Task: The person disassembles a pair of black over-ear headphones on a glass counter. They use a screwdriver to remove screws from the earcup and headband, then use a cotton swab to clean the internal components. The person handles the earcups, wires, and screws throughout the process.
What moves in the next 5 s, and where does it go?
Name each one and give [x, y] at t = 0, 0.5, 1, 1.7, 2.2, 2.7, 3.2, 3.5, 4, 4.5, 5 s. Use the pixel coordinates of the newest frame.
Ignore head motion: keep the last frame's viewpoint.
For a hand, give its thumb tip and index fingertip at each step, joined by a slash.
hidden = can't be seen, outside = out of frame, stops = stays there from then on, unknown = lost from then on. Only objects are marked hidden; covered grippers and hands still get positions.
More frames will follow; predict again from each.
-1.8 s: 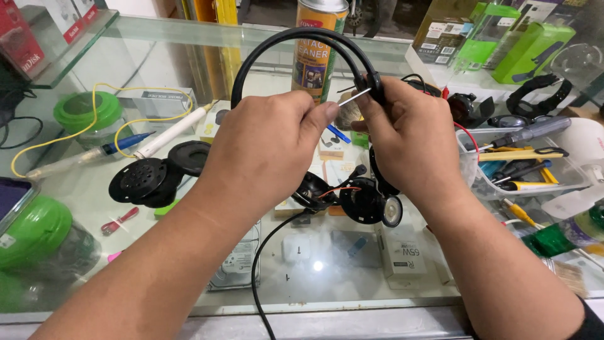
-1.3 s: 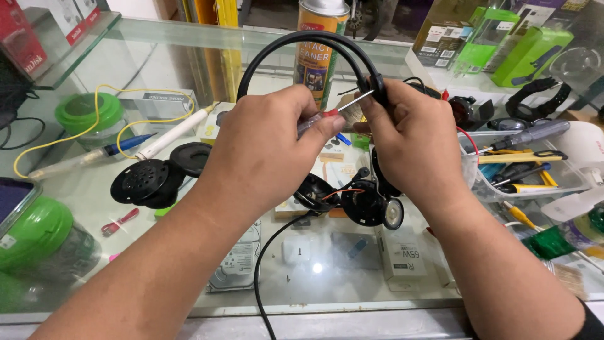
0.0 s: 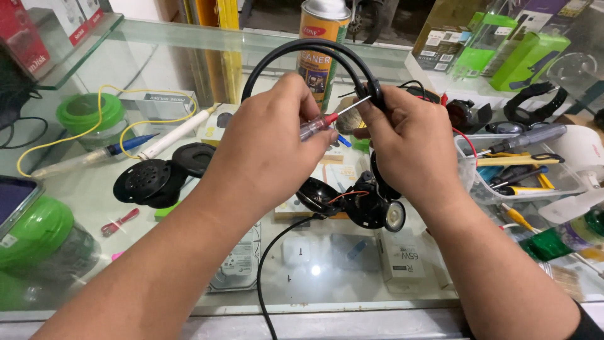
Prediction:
small screwdriver with red and clear handle: [329, 119] [326, 118] [329, 120] [330, 117] [318, 123] [329, 117] [342, 111] [327, 120] [325, 120] [337, 116] [328, 121]
left hand: [331, 133]/[306, 121] [328, 135]/[305, 122] [336, 133]/[307, 122] [339, 126]/[311, 127] [349, 111]/[310, 135] [336, 126]/[306, 123] [347, 120]/[306, 139] [338, 127]/[308, 135] [353, 145]/[310, 125] [337, 121]/[305, 147] [335, 131]/[307, 129]

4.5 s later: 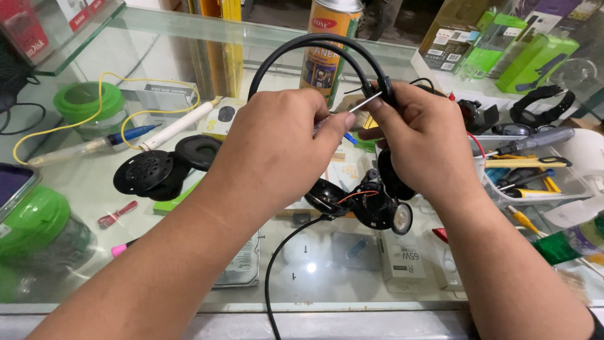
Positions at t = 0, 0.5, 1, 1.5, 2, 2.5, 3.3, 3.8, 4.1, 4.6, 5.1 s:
black over-ear headphones: [377, 68] [377, 69] [382, 69] [391, 66] [390, 70] [391, 69] [385, 71] stops
small screwdriver with red and clear handle: [350, 110] [340, 116] [344, 114] [360, 107] [363, 107] [354, 113] [358, 111] [349, 114] [347, 119] stops
left hand: [350, 116]/[315, 142] [347, 126]/[318, 123] [337, 131]/[328, 116] [344, 123]/[342, 110] [357, 112]/[324, 123] [349, 128]/[325, 121] [351, 117]/[323, 131] [352, 122]/[319, 131] [346, 144]/[322, 114] [347, 142]/[324, 113] [348, 140]/[324, 111]
right hand: [368, 100]/[362, 114] [371, 101]/[366, 113] [373, 103]/[366, 110] [376, 101]/[371, 109] [377, 100]/[374, 113] [379, 99]/[373, 108] [376, 103]/[368, 100] [376, 103]/[367, 97] [375, 105]/[367, 113] stops

